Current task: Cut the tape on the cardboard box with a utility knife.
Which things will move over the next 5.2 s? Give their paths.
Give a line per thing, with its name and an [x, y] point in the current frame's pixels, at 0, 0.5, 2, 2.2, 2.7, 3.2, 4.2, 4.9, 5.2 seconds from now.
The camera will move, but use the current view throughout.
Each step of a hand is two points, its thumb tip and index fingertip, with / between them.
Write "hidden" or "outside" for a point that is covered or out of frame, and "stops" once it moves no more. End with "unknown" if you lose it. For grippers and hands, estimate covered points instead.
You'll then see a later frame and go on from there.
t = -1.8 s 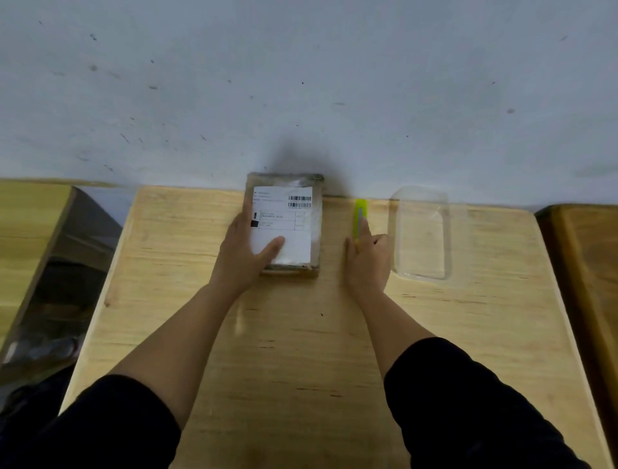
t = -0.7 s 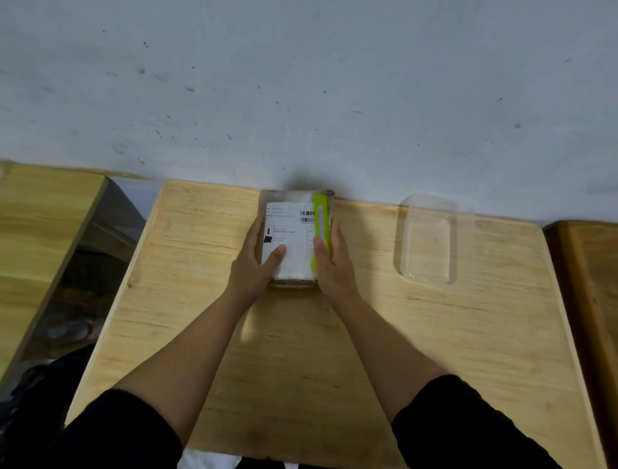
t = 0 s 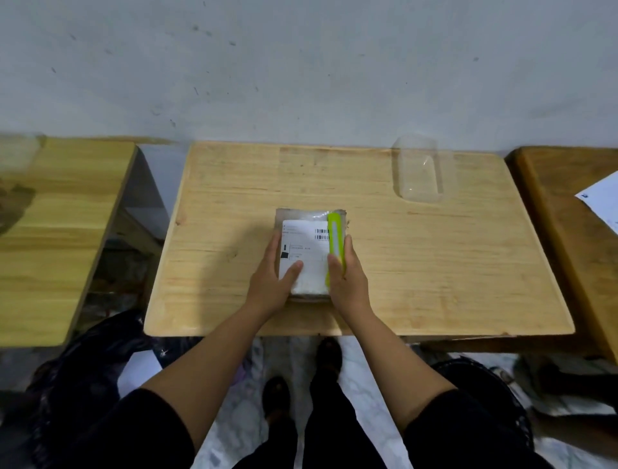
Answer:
yellow-green utility knife: [335, 244] [350, 222] [324, 192] [329, 193] [345, 195] [367, 193] [359, 245] [358, 257] [360, 272]
left hand: [300, 258]/[278, 228] [302, 243]/[278, 210] [300, 243]/[274, 213] stops
right hand: [331, 252]/[348, 231] [347, 232]/[358, 213] [333, 194]/[321, 186] [339, 195]/[325, 188] [355, 194]/[340, 188] [377, 197]/[366, 186] [366, 260]/[371, 234] [367, 270]/[364, 247] [370, 284]/[366, 260]

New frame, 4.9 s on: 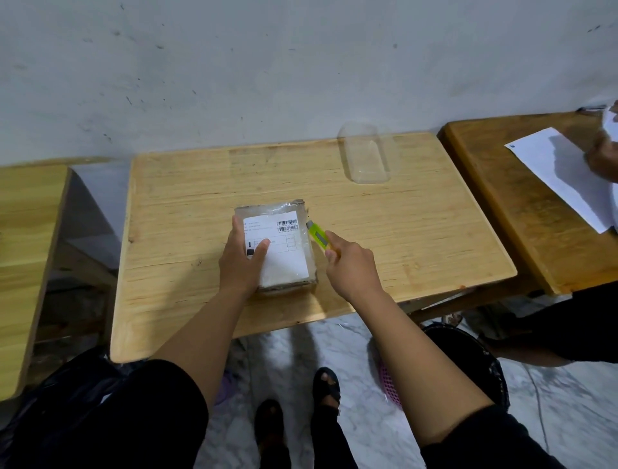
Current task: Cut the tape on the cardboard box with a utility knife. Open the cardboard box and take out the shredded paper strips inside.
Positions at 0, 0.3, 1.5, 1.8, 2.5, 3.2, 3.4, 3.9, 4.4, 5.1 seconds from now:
yellow-green utility knife: [322, 239] [327, 254] [285, 290] [288, 283] [337, 259] [317, 272] [318, 275] [325, 253] [321, 170] [322, 154]
left hand: [266, 238]/[233, 213] [265, 238]/[233, 213] [251, 249]/[232, 223] [253, 249]/[232, 224] [253, 249]/[231, 224] [254, 250]/[231, 223] [254, 251]/[231, 224] [253, 249]/[231, 224] [252, 248]/[230, 228] [256, 248]/[235, 225]
right hand: [332, 249]/[326, 229] [337, 261]/[330, 241] [308, 278]/[283, 270] [313, 269]/[287, 265] [344, 262]/[334, 246] [322, 283]/[323, 253] [321, 291]/[322, 255] [324, 276]/[334, 258] [320, 189]/[326, 183] [326, 169]/[324, 177]

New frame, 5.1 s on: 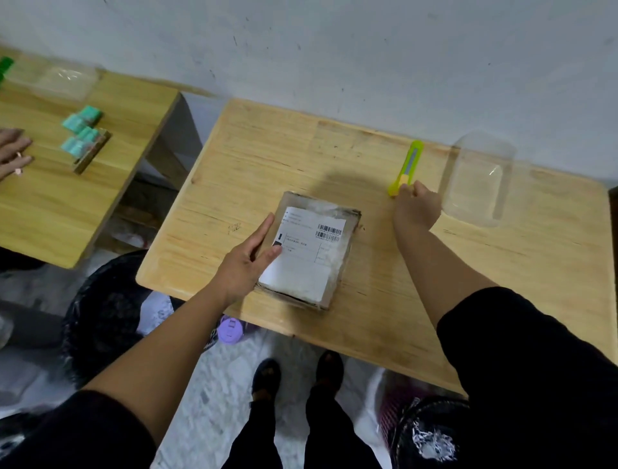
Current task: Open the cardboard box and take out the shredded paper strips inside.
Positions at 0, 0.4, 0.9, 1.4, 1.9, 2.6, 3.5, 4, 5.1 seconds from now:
cardboard box with white label: [307, 250] [305, 249] [326, 236] [320, 234] [319, 233] [320, 223] [331, 208] [318, 211] [315, 197]
left hand: [281, 245]/[274, 211] [285, 291]/[266, 229] [288, 237]/[266, 199] [301, 252]/[279, 199] [304, 265]/[277, 199] [304, 266]/[279, 199] [306, 265]/[279, 195] [305, 265]/[278, 196] [304, 242]/[302, 192]
right hand: [409, 185]/[404, 192] [341, 218]/[349, 198] [364, 250]/[396, 234] [333, 272]/[382, 249] [337, 268]/[380, 247] [388, 196]/[411, 185] [382, 159]/[413, 128] [368, 196]/[374, 167] [341, 233]/[346, 204]

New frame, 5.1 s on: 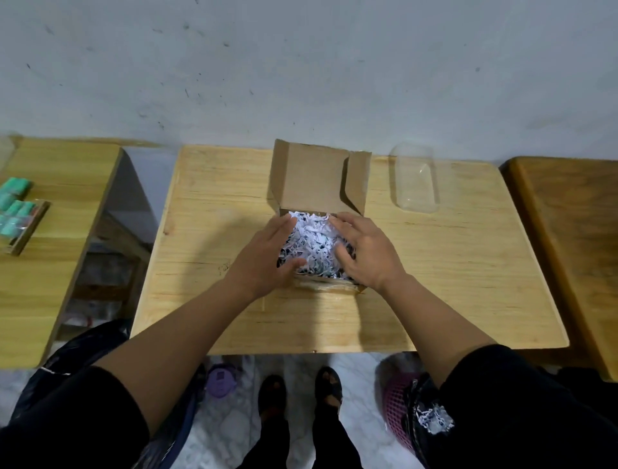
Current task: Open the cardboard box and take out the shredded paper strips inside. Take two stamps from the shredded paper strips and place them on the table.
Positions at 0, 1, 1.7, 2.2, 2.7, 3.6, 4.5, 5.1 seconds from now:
bunch of white shredded paper strips: [314, 246] [319, 247] [318, 250] [326, 236] [329, 210] [430, 100] [506, 252] [489, 264]
left hand: [307, 259]/[291, 216] [307, 263]/[311, 211] [307, 256]/[312, 222] [326, 242]/[327, 216] [310, 232]/[327, 174] [392, 141]/[423, 71] [491, 259]/[488, 228] [468, 284]/[459, 238]
right hand: [337, 243]/[332, 218] [324, 273]/[327, 217] [330, 255]/[319, 228] [329, 255]/[325, 215] [332, 238]/[328, 186] [414, 150]/[427, 64] [490, 266]/[484, 230] [485, 268]/[479, 236]

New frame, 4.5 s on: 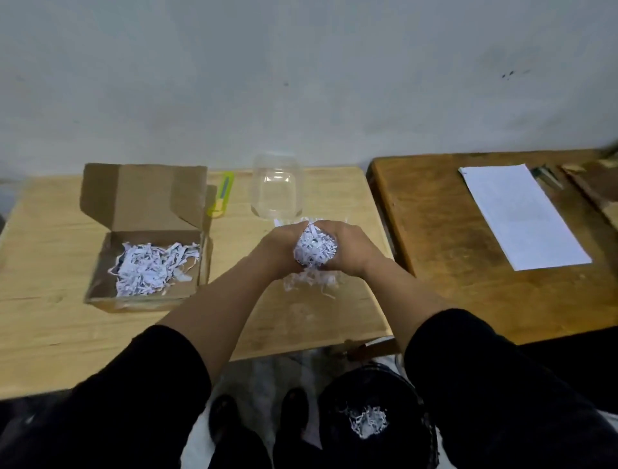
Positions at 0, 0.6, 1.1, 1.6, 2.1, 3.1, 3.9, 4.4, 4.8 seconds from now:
bunch of white shredded paper strips: [315, 248] [306, 263] [306, 263] [298, 268] [291, 266] [299, 258] stops
left hand: [314, 256]/[316, 227] [303, 283]/[297, 240] [278, 271]/[279, 264] [272, 257]/[277, 249] [273, 263]/[272, 248] [307, 286]/[297, 246] [293, 288]/[275, 249] [294, 291]/[275, 252] [288, 264]/[284, 241]
right hand: [313, 263]/[310, 229] [317, 265]/[316, 235] [339, 260]/[337, 258] [329, 248]/[322, 241] [329, 266]/[327, 258] [320, 292]/[320, 271] [308, 260]/[305, 242] [313, 255]/[311, 233] [321, 263]/[318, 243]

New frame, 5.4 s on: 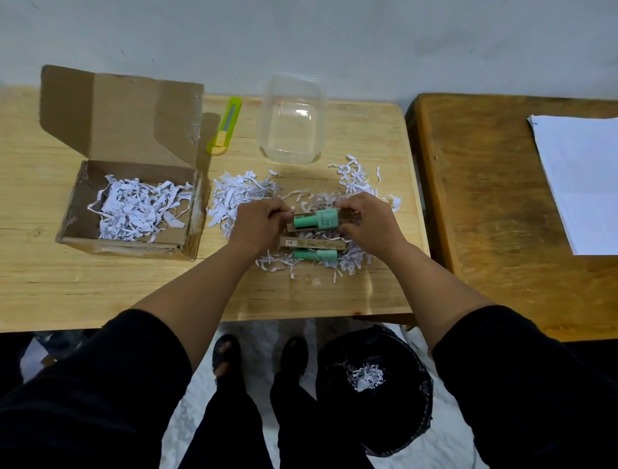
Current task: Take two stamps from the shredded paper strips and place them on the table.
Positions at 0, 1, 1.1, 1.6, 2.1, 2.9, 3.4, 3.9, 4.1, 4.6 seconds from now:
mint-green stamp with brown base: [317, 220] [366, 124] [366, 122] [364, 127] [360, 133] stops
mint-green stamp with brown base: [314, 250] [314, 250] [314, 250] [314, 250] [316, 252] [317, 238] [317, 229] [314, 221] [314, 227] [313, 230]
left hand: [287, 211]/[290, 210] [295, 220]/[295, 198] [295, 220]/[294, 199] [296, 218]/[295, 203] [297, 258]/[299, 234] [289, 244]/[295, 220] [287, 234]/[288, 215] [286, 231]/[286, 212] [285, 233]/[286, 213] [293, 241]/[285, 209]
right hand: [341, 227]/[339, 206] [374, 136]/[384, 132] [373, 134]/[383, 131] [373, 141]/[381, 134] [333, 238]/[334, 227] [334, 248]/[341, 223] [350, 243]/[349, 212] [342, 245]/[347, 221] [330, 242]/[339, 209] [330, 241]/[335, 218]

